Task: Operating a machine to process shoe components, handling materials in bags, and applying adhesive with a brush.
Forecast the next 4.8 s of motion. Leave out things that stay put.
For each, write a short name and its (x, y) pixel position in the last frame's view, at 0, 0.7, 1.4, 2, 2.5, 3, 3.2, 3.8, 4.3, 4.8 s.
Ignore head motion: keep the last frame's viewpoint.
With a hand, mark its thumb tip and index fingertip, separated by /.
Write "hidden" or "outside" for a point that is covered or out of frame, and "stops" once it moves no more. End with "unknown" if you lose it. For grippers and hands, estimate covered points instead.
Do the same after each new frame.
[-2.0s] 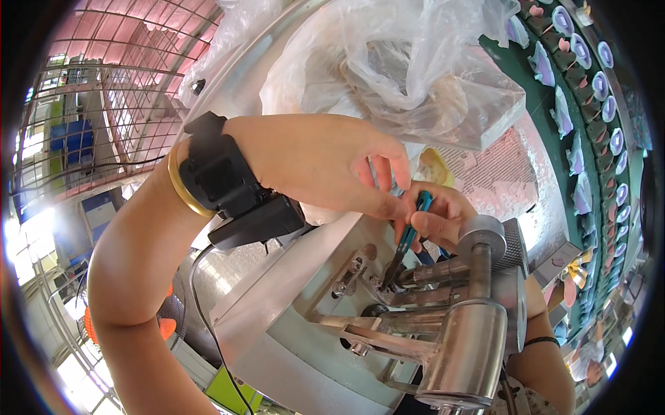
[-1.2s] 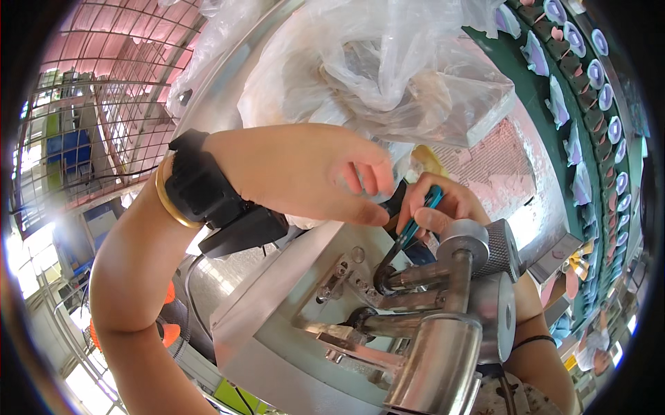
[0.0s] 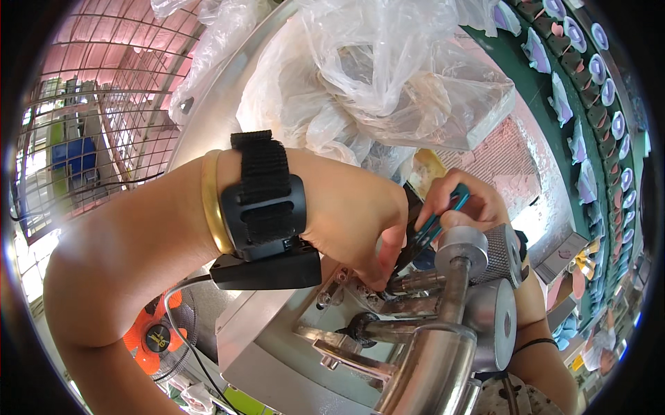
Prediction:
teal-handled thread snips: (427, 232) (477, 206) (477, 200) (472, 207) stops
left hand: (378, 279)/(365, 260) (383, 281)/(373, 262) (380, 199)/(368, 188) (383, 282)/(382, 260) (373, 289)/(383, 253) (360, 271)/(379, 250) (374, 278)/(390, 255) (337, 272)/(368, 285) (282, 310)/(351, 308) (288, 312)/(356, 294)
right hand: (440, 217)/(435, 204) (500, 190)/(485, 186) (503, 186)/(486, 183) (500, 186)/(483, 186) (491, 190)/(476, 189) (489, 191)/(475, 190) unknown

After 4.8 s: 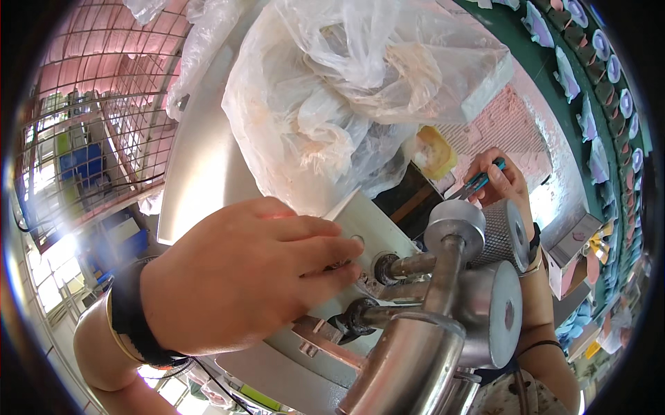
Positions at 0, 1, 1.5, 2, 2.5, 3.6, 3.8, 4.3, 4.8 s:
left hand: (285, 298)/(353, 278) (305, 283)/(355, 275) (306, 297)/(364, 297) (294, 302)/(344, 288) (310, 286)/(370, 294) (305, 299)/(359, 285) (298, 304)/(361, 289) (319, 289)/(356, 287) (312, 293)/(359, 285)
right hand: (493, 168)/(481, 168) (492, 160)/(482, 164) (482, 158)/(473, 162) (485, 156)/(474, 161) (486, 156)/(473, 162) (497, 163)/(486, 167) (495, 161)/(484, 167) stops

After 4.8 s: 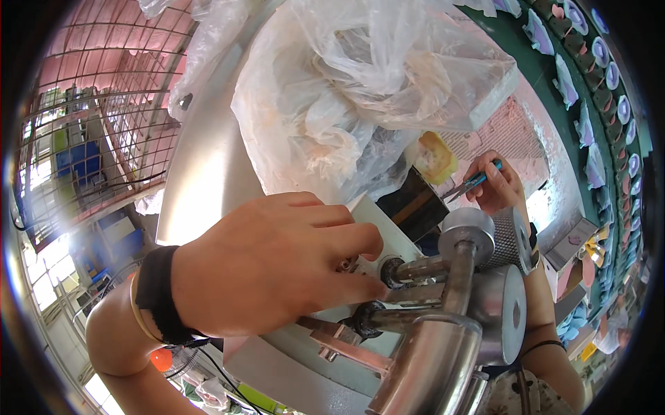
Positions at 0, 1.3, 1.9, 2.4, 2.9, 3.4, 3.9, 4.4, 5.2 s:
teal-handled thread snips: (474, 182) (484, 180) (481, 180) (488, 169) (489, 173) (489, 178) (410, 225) (415, 230) (416, 236)
left hand: (319, 296)/(367, 288) (304, 307)/(357, 289) (317, 311)/(365, 292) (299, 304)/(367, 291) (302, 306)/(360, 290) (312, 302)/(370, 284) (289, 317)/(368, 289) (293, 307)/(359, 287) (295, 291)/(358, 283)
right hand: (493, 165)/(481, 169) (505, 164)/(492, 167) (501, 162)/(488, 166) (510, 152)/(495, 154) (501, 146)/(488, 154) (506, 155)/(494, 155) (422, 213)/(420, 208) (427, 239)/(423, 213) (426, 265)/(421, 218)

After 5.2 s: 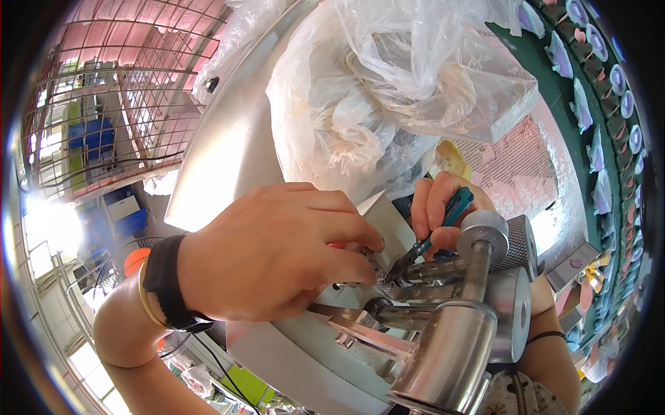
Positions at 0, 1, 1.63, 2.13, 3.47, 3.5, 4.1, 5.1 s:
teal-handled thread snips: (429, 237) (416, 238) (433, 236) (435, 241) (424, 239) (424, 239) (435, 237) hidden
left hand: (306, 280)/(370, 278) (324, 262)/(359, 272) (322, 262)/(363, 273) (325, 262)/(367, 272) stops
right hand: (437, 265)/(435, 220) (448, 234)/(420, 217) (450, 253)/(435, 220) (453, 262)/(433, 222) (458, 243)/(427, 224) (460, 240)/(426, 223) (472, 227)/(442, 216) unknown

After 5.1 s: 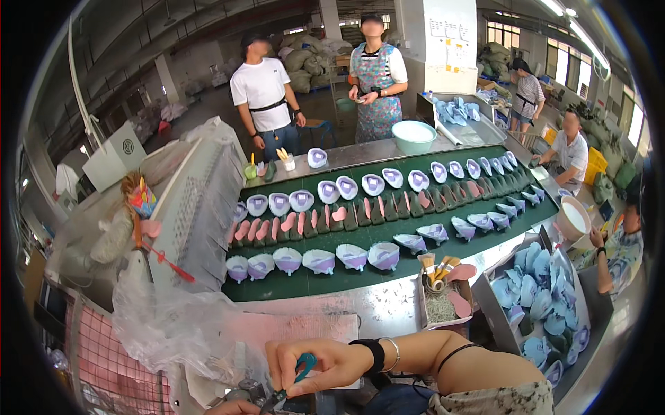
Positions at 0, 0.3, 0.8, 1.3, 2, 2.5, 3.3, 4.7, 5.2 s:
teal-handled thread snips: (287, 388) outside (369, 387) (393, 409) hidden hidden hidden hidden hidden
large clear plastic bag: (177, 327) (177, 327) (177, 327) (177, 327) (177, 327) (177, 327) (177, 327) (177, 327) (177, 304)
right hand: (295, 393)/(293, 388) outside (372, 390)/(358, 378) (391, 410)/(391, 405) (438, 306)/(440, 303) (438, 272)/(436, 270) (455, 272)/(455, 268) (271, 355)/(271, 357) (252, 336)/(251, 336)

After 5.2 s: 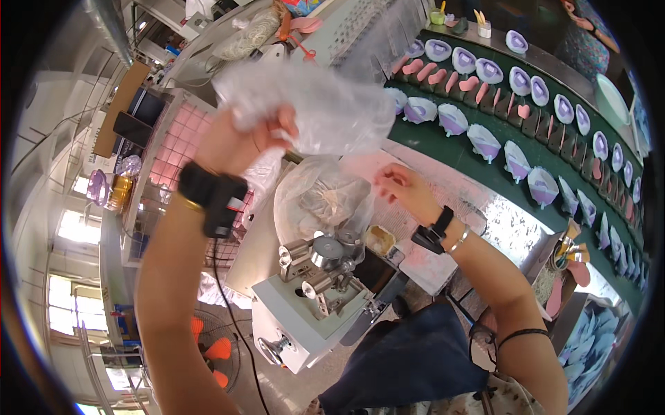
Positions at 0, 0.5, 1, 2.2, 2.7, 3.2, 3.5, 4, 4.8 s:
large clear plastic bag: (310, 109) (334, 79) (188, 161) (181, 154) (405, 166) (406, 256) (461, 174) (438, 227) (387, 273)
stained translucent plastic bag: (322, 199) (314, 228) (354, 200) (472, 123) (514, 51) (450, 147) (445, 154) (440, 161) (440, 161)
left hand: (252, 96)/(278, 102) outside (145, 164)/(138, 154) (149, 169)/(144, 159) (352, 5)/(370, 4) (420, 210)/(423, 196) (490, 224)/(491, 188) (454, 253)/(450, 228) (395, 308)/(399, 303)
right hand: (380, 181)/(378, 181) (303, 172)/(297, 159) (411, 161)/(394, 153) (533, 131)/(535, 114) (523, 75)/(480, 71) (476, 190)/(437, 198) (499, 182)/(495, 170) (453, 263)/(446, 248) (408, 293)/(405, 279)

